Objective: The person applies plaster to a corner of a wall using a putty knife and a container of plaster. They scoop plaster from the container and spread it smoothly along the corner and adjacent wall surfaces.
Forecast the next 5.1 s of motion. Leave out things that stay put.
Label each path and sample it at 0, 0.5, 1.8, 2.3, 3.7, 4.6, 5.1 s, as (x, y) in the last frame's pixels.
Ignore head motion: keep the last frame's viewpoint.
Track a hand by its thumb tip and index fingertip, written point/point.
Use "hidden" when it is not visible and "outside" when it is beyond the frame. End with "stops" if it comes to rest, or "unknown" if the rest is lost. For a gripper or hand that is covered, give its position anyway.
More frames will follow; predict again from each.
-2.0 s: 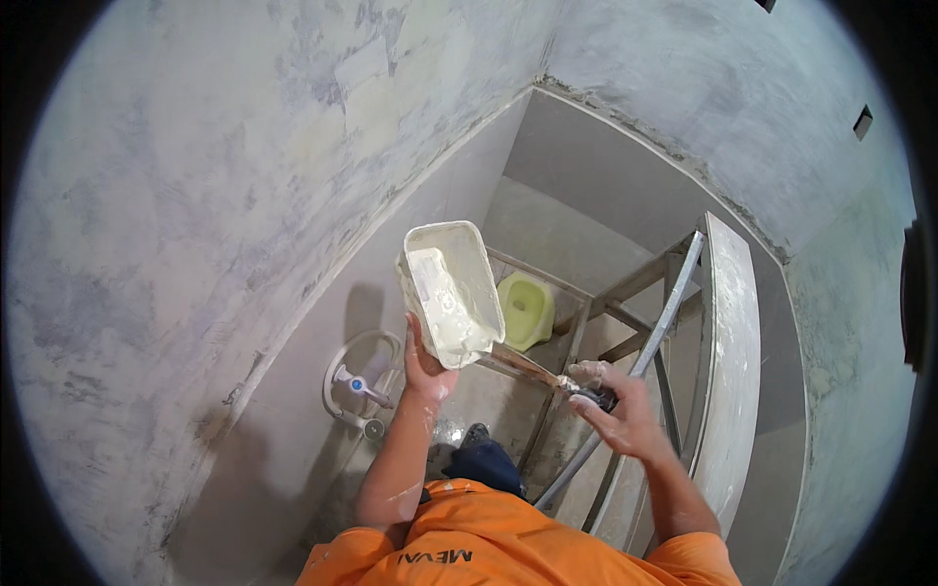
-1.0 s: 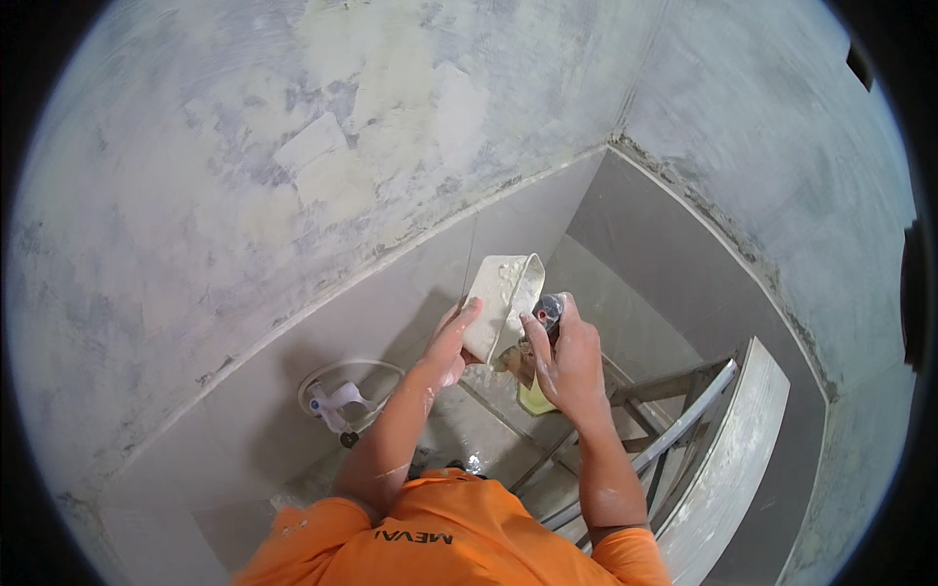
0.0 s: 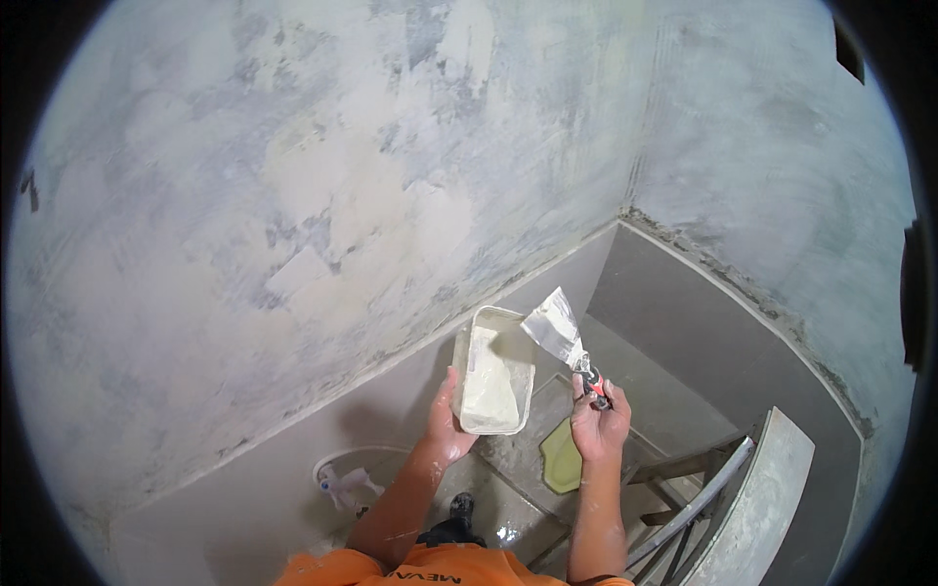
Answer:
white plastic plaster container: (492, 371) (455, 332) (431, 355) (424, 364) (424, 370) (409, 375) (466, 334)
putty knife with red and black handle: (570, 349) (545, 287) (486, 333) (502, 317) (497, 309) (485, 353) (536, 326)
left hand: (448, 369)/(484, 363) (407, 332)/(442, 325) (393, 374)/(410, 358) (387, 377)/(406, 357) (387, 378)/(405, 362) (363, 386)/(383, 368) (417, 344)/(450, 334)
right hand: (609, 380)/(595, 372) (554, 314)/(542, 311) (495, 372)/(500, 343) (500, 339)/(510, 314) (494, 338)/(500, 314) (500, 377)/(494, 347) (555, 333)/(534, 339)

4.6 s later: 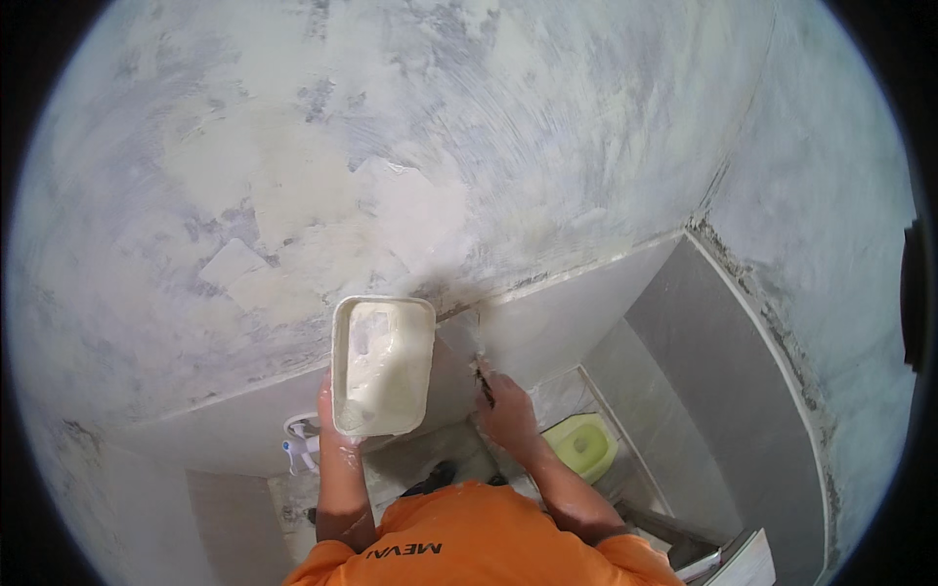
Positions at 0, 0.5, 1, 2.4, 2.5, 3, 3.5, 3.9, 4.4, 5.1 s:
white plastic plaster container: (383, 365) (448, 341) (499, 322) (580, 294) (586, 306) (580, 294) (589, 311) (590, 322) (572, 345) (575, 353)
putty knife with red and black handle: (475, 359) (528, 358) (557, 390) (663, 375) (672, 352) (630, 401) (634, 413) (628, 404) (586, 420) (642, 402)
left hand: (330, 368)/(356, 351) (386, 342)/(431, 334) (434, 311)/(478, 308) (541, 295)/(556, 276) (556, 309)/(564, 283) (543, 297)/(564, 284) (543, 301)/(577, 297) (546, 309)/(579, 310) (558, 328)/(563, 344) (532, 333)/(562, 348)
right hand: (484, 390)/(487, 355) (547, 376)/(523, 371) (585, 403)/(555, 406) (660, 421)/(681, 389) (667, 405)/(686, 372) (632, 437)/(641, 411) (631, 449)/(630, 434) (628, 441)/(626, 438) (590, 442)/(582, 461) (631, 431)/(618, 418)

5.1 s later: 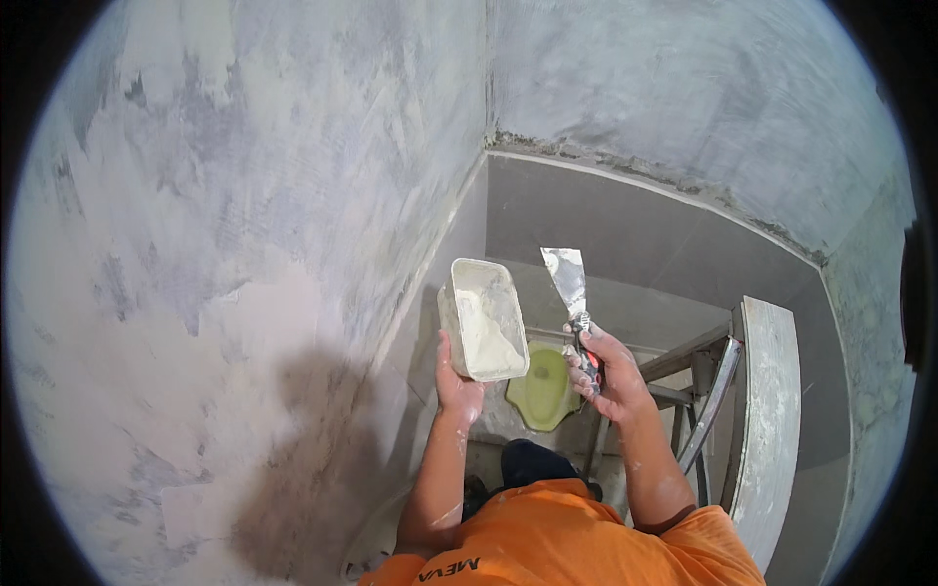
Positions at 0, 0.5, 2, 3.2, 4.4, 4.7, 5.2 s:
white plastic plaster container: (484, 319) (472, 286) (436, 282) (459, 279) (498, 200) (504, 201) (476, 202)
putty knife with red and black handle: (575, 308) (552, 224) (497, 218) (494, 229) (537, 183) stops
left hand: (439, 336)/(470, 324) (430, 293)/(454, 280) (391, 296)/(414, 285) (417, 291)/(439, 284) (465, 204)/(478, 206) (474, 200)/(479, 203) (444, 209)/(455, 210)
right hand: (587, 334)/(568, 335) (561, 246)/(545, 239) (507, 234)/(504, 224) (512, 244)/(507, 239) (550, 196)/(541, 187) (547, 191)/(540, 189) (553, 192)/(546, 206)

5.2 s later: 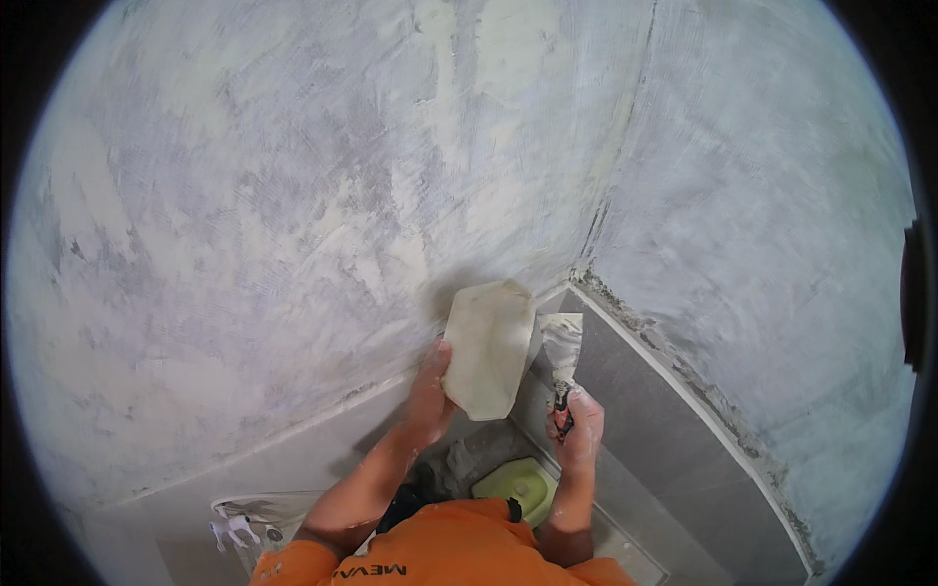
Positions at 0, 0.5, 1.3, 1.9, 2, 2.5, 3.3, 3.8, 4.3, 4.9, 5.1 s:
white plastic plaster container: (488, 350) (485, 353) (457, 328) (502, 324) (499, 329) (442, 361) (427, 368) (411, 385) (427, 394) (412, 405) (400, 417)
putty knife with red and black handle: (563, 369) (555, 365) (542, 416) (551, 394) (563, 383) (558, 286) (545, 274) (555, 291) (556, 324) (528, 347) (524, 312)
left hand: (441, 343)/(467, 342) (431, 348)/(462, 342) (395, 335)/(434, 321) (466, 336)/(483, 320) (450, 335)/(480, 324) (389, 366)/(431, 356) (377, 370)/(415, 358) (357, 386)/(392, 375) (373, 389)/(410, 386) (358, 403)/(393, 401) (347, 415)/(379, 411)
right hand: (575, 389)/(556, 398) (556, 395)/(554, 374) (564, 450)/(550, 441) (565, 418)/(551, 420) (581, 402)/(557, 403) (540, 319)/(545, 308) (522, 302)/(537, 295) (527, 325)/(535, 320) (537, 345)/(546, 336) (523, 375)/(537, 355) (502, 343)/(523, 323)

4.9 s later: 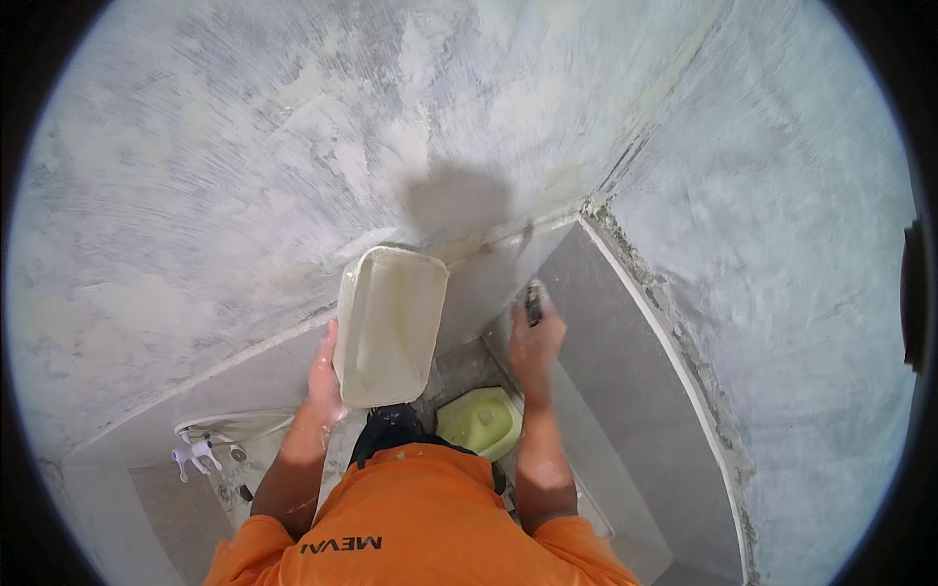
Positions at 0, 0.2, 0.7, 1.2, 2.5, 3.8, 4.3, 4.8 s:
white plastic plaster container: (390, 327) (375, 340) (367, 344) (351, 351) (376, 325) (356, 304) (408, 317) (402, 331)
putty knife with red and black handle: (529, 278) (532, 238) (520, 264) (506, 254) (527, 279) (448, 349) (477, 343) (628, 285)
left hand: (328, 321)/(369, 320) (315, 334)/(352, 330) (305, 332)/(340, 330) (290, 343)/(324, 335) (312, 315)/(348, 309) (291, 322)/(327, 291) (354, 317)/(391, 308) (342, 327)/(386, 323)
right hand: (518, 308)/(537, 289) (501, 269)/(528, 250) (514, 293)/(514, 302) (506, 265)/(513, 287) (527, 292)/(526, 315) (474, 385)/(477, 373) (507, 370)/(483, 376) (602, 307)/(604, 287)

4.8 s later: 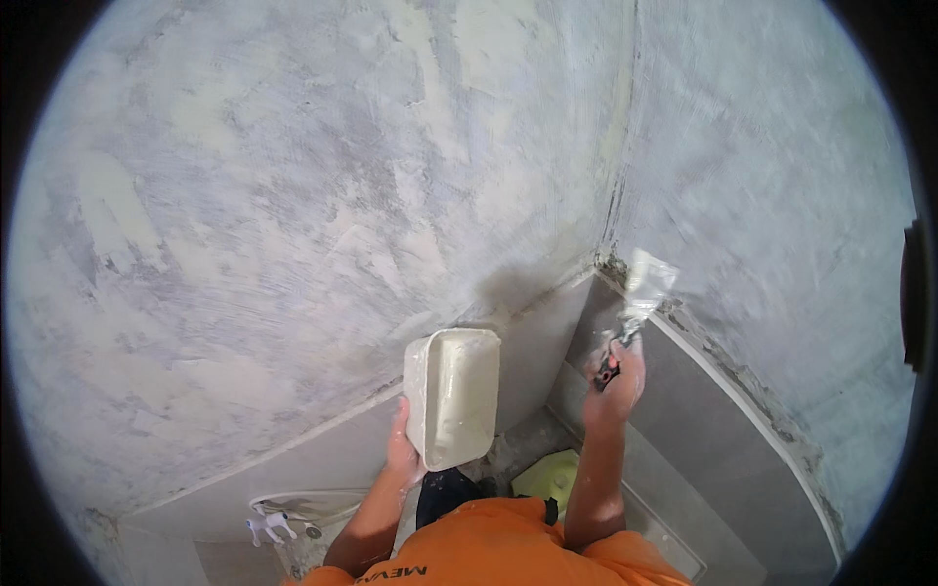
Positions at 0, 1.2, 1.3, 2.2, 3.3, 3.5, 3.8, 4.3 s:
white plastic plaster container: (451, 397) (431, 404) (431, 403) (429, 405) (418, 418) (427, 414) (444, 407) (450, 388)
putty knife with red and black handle: (633, 315) (527, 340) (536, 336) (560, 315) (514, 356) (544, 348) (580, 269) (568, 334)
left hand: (400, 398)/(438, 393) (378, 399)/(410, 395) (379, 398)/(412, 393) (376, 402)/(409, 396) (372, 417)/(404, 409) (380, 413)/(412, 403) (390, 405)/(420, 395) (393, 383)/(431, 379)
right hand: (614, 341)/(614, 324) (517, 376)/(537, 348) (525, 370)/(545, 343) (546, 342)/(557, 332) (515, 389)/(525, 388) (541, 365)/(542, 364) (558, 298)/(579, 284) (558, 362)/(570, 336)

